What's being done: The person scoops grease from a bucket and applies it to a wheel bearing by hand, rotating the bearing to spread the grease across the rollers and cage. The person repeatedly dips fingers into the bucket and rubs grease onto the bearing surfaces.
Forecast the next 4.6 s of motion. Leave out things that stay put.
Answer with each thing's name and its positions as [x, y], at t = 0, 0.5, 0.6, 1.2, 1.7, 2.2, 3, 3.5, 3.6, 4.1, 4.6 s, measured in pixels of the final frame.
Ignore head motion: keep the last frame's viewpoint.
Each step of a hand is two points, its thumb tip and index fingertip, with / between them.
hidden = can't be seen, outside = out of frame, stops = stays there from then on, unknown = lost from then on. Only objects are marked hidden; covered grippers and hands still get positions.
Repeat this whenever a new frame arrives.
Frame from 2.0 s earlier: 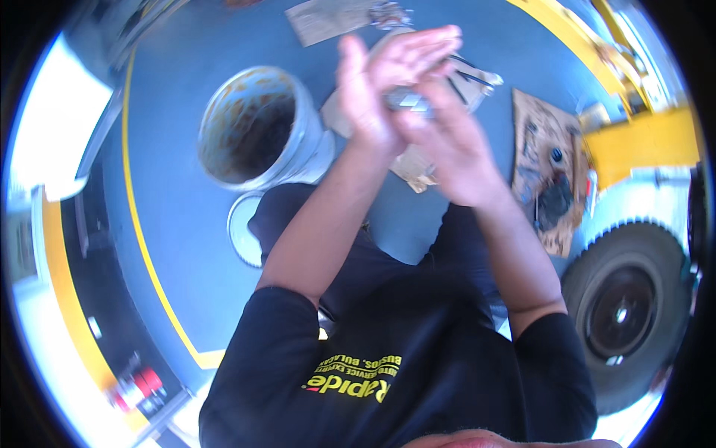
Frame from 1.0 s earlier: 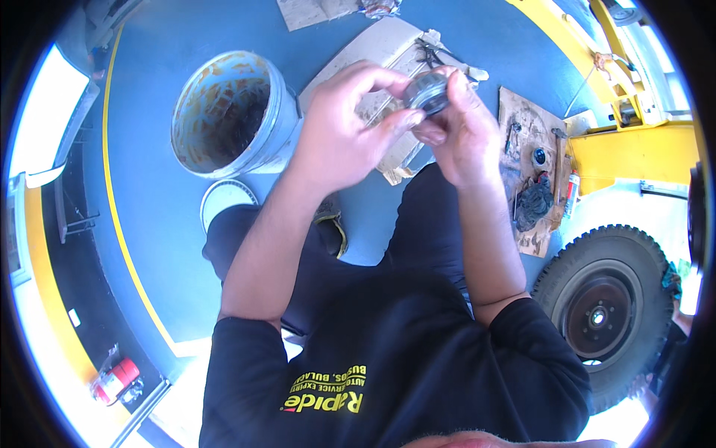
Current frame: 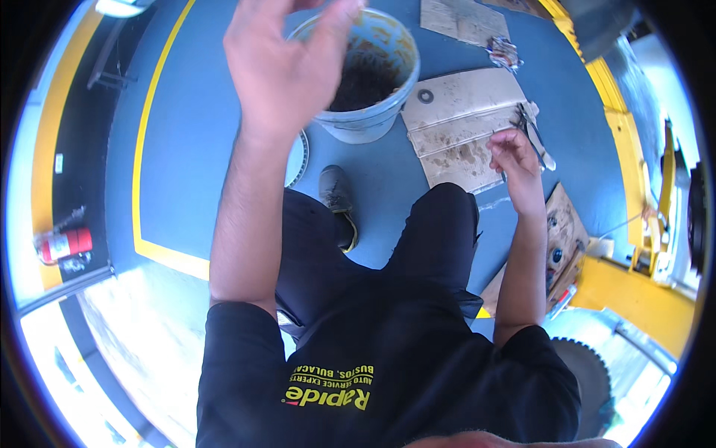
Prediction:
left hand: [347, 5]/outside [253, 8]/[270, 8] [230, 10]/[248, 10] [233, 39]/[245, 40] [238, 24]/[250, 25] [273, 0]/[281, 0] outside outside outside outside outside/[258, 1]
right hand: [495, 144]/[494, 133] [377, 67]/[371, 70] [385, 73]/[384, 78] [392, 102]/[388, 102] [399, 115]/[400, 120] [388, 28]/[358, 30] [356, 101]/[331, 40] [356, 75]/[327, 31] [389, 40]/[367, 6] [373, 74]/[372, 78] [394, 100]/[396, 104]

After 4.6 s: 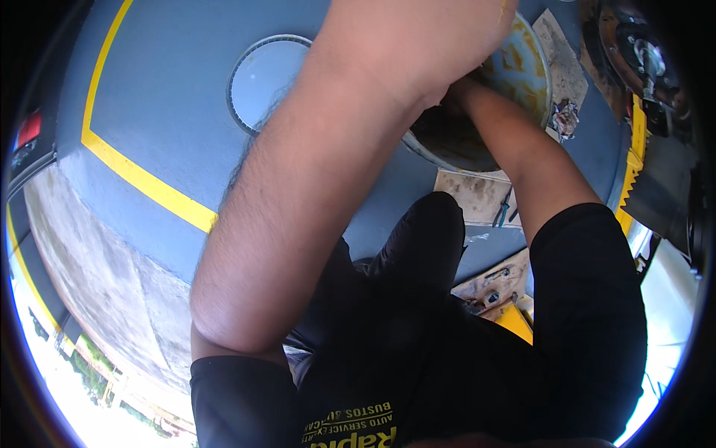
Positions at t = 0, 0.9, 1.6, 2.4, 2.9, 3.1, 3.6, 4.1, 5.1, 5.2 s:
metal tapered roller wheel bearing: [635, 112] [649, 99] [588, 300] [528, 323] [518, 327] [521, 333] [535, 325] [519, 322] [531, 330] [518, 326]
left hand: outside [620, 93]/[611, 86] [585, 299]/[599, 272] [595, 238]/[606, 260] [599, 265]/[606, 291] [600, 278]/[606, 295] [613, 282]/[613, 296] [618, 268]/[617, 295] [615, 272]/[609, 305] [616, 268]/[610, 295]
right hand: [453, 101]/[451, 102] [502, 312]/[572, 200] [588, 327]/[591, 290] [499, 332]/[524, 321] [486, 331]/[517, 335] [496, 343]/[520, 328] [513, 339]/[526, 306] [532, 339]/[540, 292] [511, 342]/[536, 312] [516, 339]/[529, 309]

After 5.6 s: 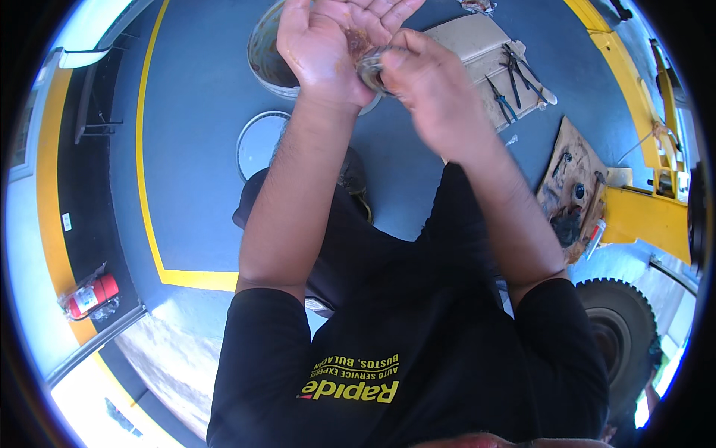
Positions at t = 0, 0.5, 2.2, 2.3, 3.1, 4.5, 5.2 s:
metal tapered roller wheel bearing: [379, 69] [398, 61] [413, 72] [416, 64] [406, 45] [455, 51] [467, 48]
left hand: outside outside outside outside outside outside [446, 53]/[448, 35]
right hand: [380, 60]/[370, 39] [383, 69]/[383, 40] [399, 71]/[383, 51] [397, 72]/[383, 49] [399, 51]/[383, 28] [480, 33]/[471, 57] [480, 59]/[486, 31]

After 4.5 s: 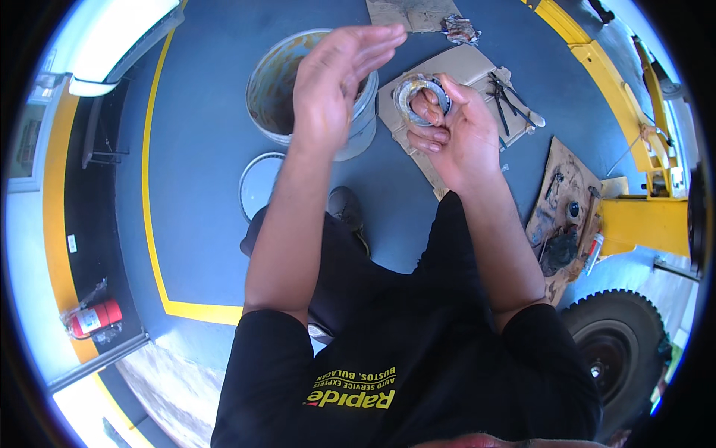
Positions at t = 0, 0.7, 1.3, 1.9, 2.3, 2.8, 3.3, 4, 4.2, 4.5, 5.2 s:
metal tapered roller wheel bearing: [422, 100] [434, 94] [424, 79] [421, 66] [417, 71] [434, 103] [398, 106] [377, 120] [410, 109] [432, 115] [450, 134]
left hand: [340, 37]/[390, 30] [416, 101]/[418, 83] [411, 82]/[409, 66] [406, 67]/[411, 71] [399, 67]/[407, 70] [365, 51]/[401, 63] [292, 61]/[370, 34] [288, 56]/[370, 26] [304, 48]/[401, 26] [322, 43]/[413, 22] [348, 35]/[429, 24]
right hand: [444, 79]/[437, 104] [445, 105]/[450, 76] [410, 157]/[421, 78] [424, 136]/[434, 72] [439, 135]/[450, 90] [441, 86]/[428, 98] [396, 117]/[400, 102] [384, 135]/[387, 106] [403, 126]/[409, 107] [424, 133]/[425, 116] [455, 136]/[450, 120]

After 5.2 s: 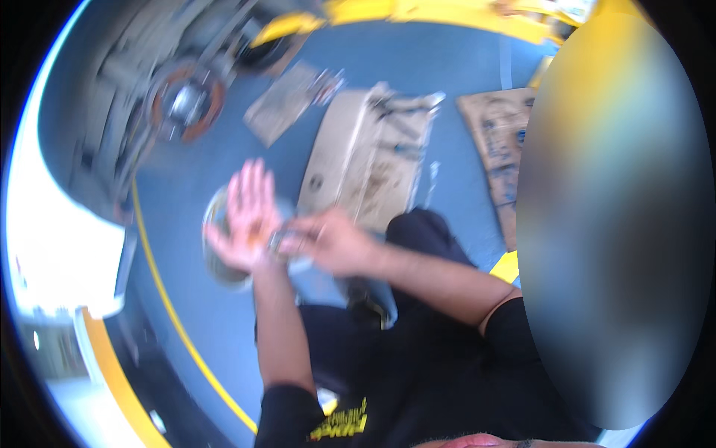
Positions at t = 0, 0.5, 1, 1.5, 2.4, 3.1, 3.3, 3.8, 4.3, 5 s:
metal tapered roller wheel bearing: [285, 242] [284, 229] [282, 252] [286, 256] [419, 225] [414, 236] [456, 211] [439, 203] [402, 228] [390, 218]
left hand: [201, 226]/[233, 172] [215, 223]/[246, 165] [197, 270]/[217, 206] [208, 260]/[237, 202] [295, 173]/[365, 128] [290, 153]/[409, 95] [286, 151]/[397, 88] [282, 151]/[374, 100] [275, 192]/[368, 115] [254, 237]/[310, 122]
right hand: [285, 244]/[282, 231] [285, 230]/[280, 214] [276, 246]/[274, 242] [282, 258]/[282, 245] [410, 220]/[416, 201] [408, 246]/[423, 218] [438, 222]/[455, 197] [434, 203]/[438, 194] [399, 232]/[406, 226] [389, 218]/[389, 208]

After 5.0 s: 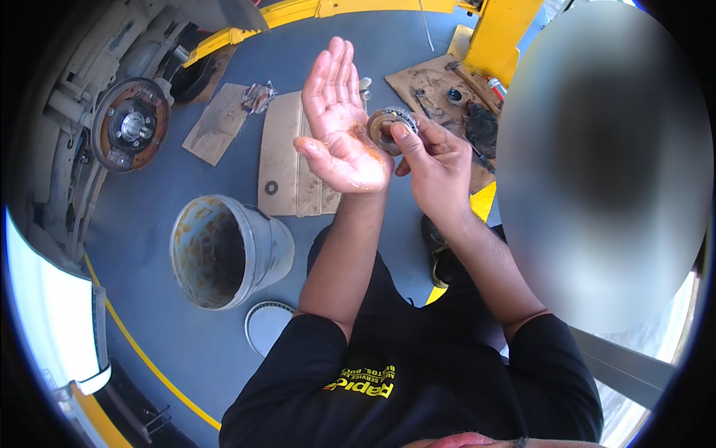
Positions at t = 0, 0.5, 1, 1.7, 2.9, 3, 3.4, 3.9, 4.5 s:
metal tapered roller wheel bearing: [393, 130] [383, 144] [377, 118] [372, 148] [386, 153] [385, 156] [388, 171] [378, 154] [378, 144]
left hand: [283, 152]/[324, 48] [230, 168]/[279, 54] [254, 166]/[287, 79] [221, 192]/[244, 73] [243, 181]/[307, 49] [242, 176]/[310, 49] [260, 142]/[343, 42] [267, 137]/[333, 50] [264, 147]/[312, 62]
right hand: [394, 126]/[388, 125] [381, 142]/[379, 134] [385, 121]/[379, 118] [372, 166]/[373, 141] [387, 159]/[395, 147] [383, 168]/[391, 144] [388, 173]/[390, 157] [385, 174]/[390, 152] [375, 150]/[373, 147]

